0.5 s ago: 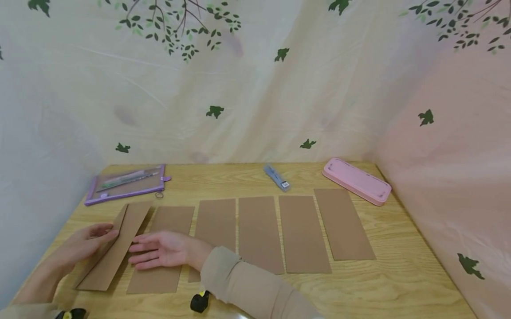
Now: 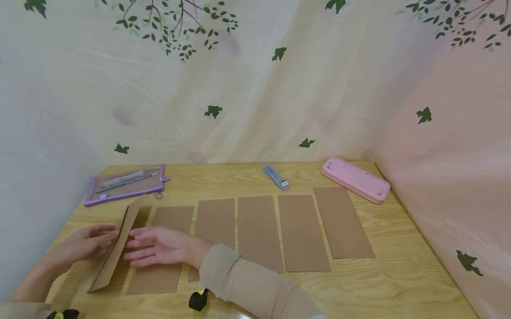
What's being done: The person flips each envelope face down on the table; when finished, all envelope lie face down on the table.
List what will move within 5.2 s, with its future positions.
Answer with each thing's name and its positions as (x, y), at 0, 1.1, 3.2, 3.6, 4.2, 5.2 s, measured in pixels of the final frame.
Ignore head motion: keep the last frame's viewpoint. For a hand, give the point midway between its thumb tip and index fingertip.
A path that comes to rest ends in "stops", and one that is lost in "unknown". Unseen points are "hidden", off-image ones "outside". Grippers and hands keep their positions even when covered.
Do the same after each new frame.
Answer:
left hand: (115, 229) (112, 223) (104, 232) (96, 229) (101, 230) (118, 213)
right hand: (132, 236) (120, 238) (141, 236) (143, 235) (144, 236) (155, 211)

